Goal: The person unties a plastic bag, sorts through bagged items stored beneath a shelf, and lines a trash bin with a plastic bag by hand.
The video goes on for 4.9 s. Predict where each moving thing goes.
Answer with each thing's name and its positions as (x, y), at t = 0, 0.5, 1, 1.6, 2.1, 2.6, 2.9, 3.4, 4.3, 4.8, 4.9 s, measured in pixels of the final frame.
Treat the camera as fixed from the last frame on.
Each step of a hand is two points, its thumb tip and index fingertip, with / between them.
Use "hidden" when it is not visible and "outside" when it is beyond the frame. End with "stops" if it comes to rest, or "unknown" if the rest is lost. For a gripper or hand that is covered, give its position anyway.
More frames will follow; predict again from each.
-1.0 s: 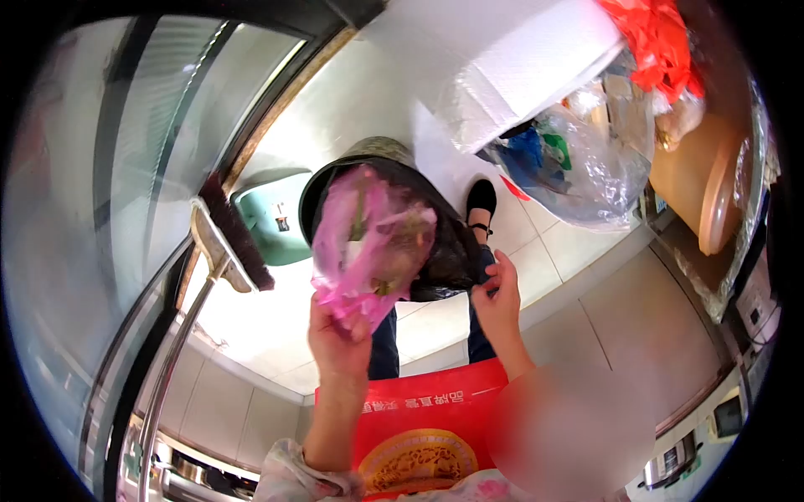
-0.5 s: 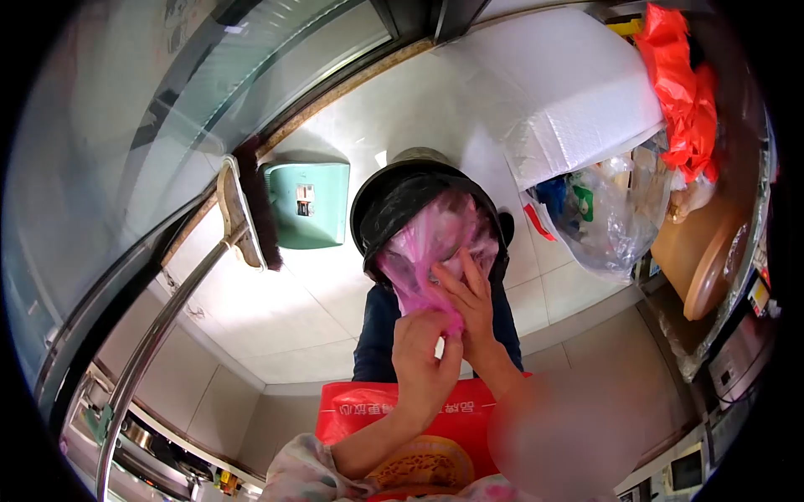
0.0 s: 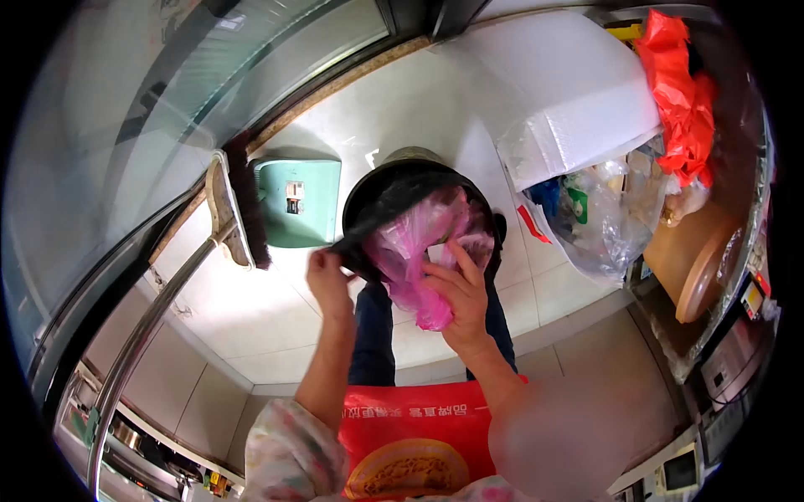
pink plastic bag of scraps: (427, 251) (409, 245) (413, 231) (420, 232) stops
black bin liner: (383, 216) (350, 220) (371, 212) (371, 214) (459, 232) (435, 183) (359, 221) (366, 215) (372, 215) (365, 219) (361, 223)
dark patterned trash bin: (412, 178) (412, 178) (426, 174) (429, 175) (428, 162) (428, 162) (428, 162) (428, 162) (432, 176) (423, 184) (422, 185)
left hand: (333, 251)/(333, 247) (325, 207)/(320, 200) (363, 187)/(360, 178) (354, 192)/(354, 183) (347, 231)/(349, 227) (366, 155)/(363, 156) (362, 171)/(360, 182) (367, 251)/(364, 267) (345, 220)/(358, 213) (366, 201)/(377, 197) (359, 204)/(368, 200)
right hand: (423, 295)/(428, 283) (419, 300)/(422, 285) (422, 273)/(410, 253) (457, 223)/(468, 216) (491, 267)/(493, 258) (513, 198)/(508, 191) (480, 198)/(476, 201) (458, 262)/(465, 278) (489, 234)/(485, 225) (473, 210)/(471, 222) (475, 218)/(475, 229)

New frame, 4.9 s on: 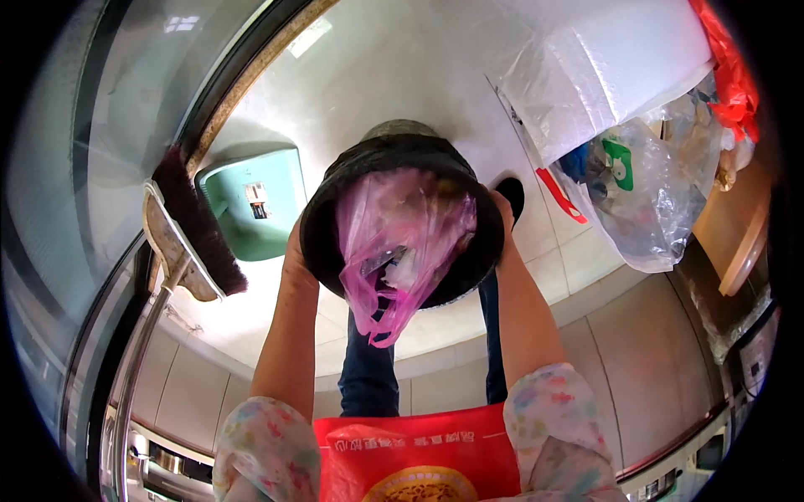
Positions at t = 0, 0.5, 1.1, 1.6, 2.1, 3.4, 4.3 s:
pink plastic bag of scraps: (401, 242) (401, 242) (401, 242) (392, 163) (398, 215) (466, 260) (421, 190)
black bin liner: (322, 232) (318, 234) (288, 175) stops
dark patterned trash bin: (402, 158) (400, 154) (400, 102) stops
left hand: (315, 207)/(330, 196) (326, 262)/(315, 238) (289, 226)/(246, 202) (381, 246)/(373, 232) (395, 393)/(368, 353) (407, 334)/(442, 328) (292, 146)/(363, 96)
right hand: (481, 191)/(484, 205) (483, 228)/(493, 197) (493, 215)/(525, 165) (449, 223)/(442, 208) (521, 365)/(527, 337) (409, 348)/(415, 326) (573, 336)/(585, 314)

